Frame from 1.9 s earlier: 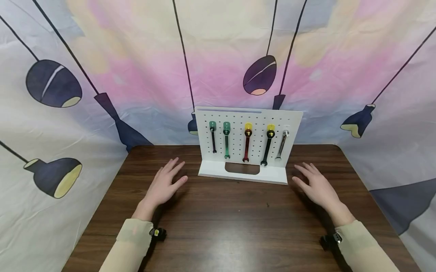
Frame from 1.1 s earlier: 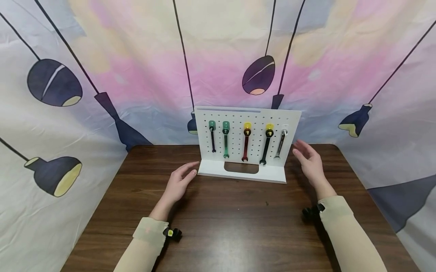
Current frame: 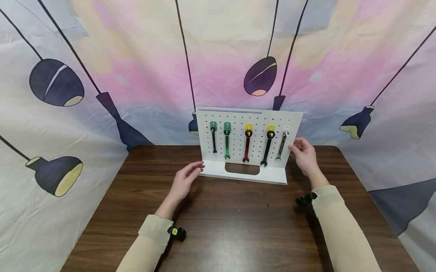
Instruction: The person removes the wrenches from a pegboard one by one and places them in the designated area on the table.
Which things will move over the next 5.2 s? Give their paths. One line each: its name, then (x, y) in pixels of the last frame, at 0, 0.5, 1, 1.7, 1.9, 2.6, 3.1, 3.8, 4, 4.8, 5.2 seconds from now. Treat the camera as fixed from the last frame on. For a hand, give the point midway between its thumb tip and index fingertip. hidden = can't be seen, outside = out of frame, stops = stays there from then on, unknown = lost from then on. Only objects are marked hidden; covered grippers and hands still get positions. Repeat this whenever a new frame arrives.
purple wrench: (214, 141) (214, 141) (214, 141) (214, 141) (214, 141) (214, 142) (213, 144) (212, 148) stops
left hand: (196, 166) (194, 160) (202, 145) (207, 142) (208, 141) (208, 141) (208, 143) (207, 148) stops

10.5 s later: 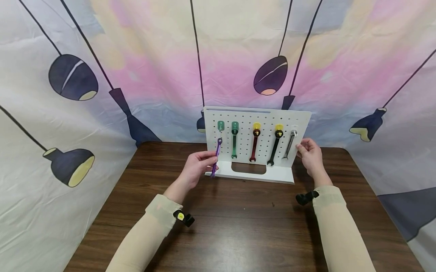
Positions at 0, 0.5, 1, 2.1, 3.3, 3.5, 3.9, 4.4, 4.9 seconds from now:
purple wrench: (217, 157) (219, 168) (220, 176) (202, 195) (199, 198) stops
left hand: (212, 157) (214, 167) (215, 176) (198, 193) (194, 197) (195, 197) (195, 198) (195, 197) (194, 192)

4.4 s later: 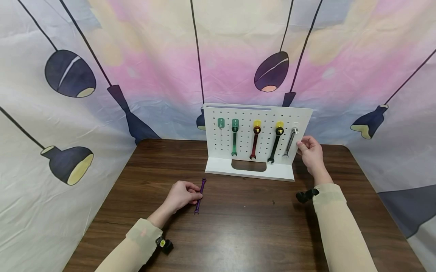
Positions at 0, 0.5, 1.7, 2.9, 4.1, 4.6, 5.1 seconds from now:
left hand: (195, 195) (194, 190) (206, 176) (226, 166) (229, 156) (227, 153) (228, 146)

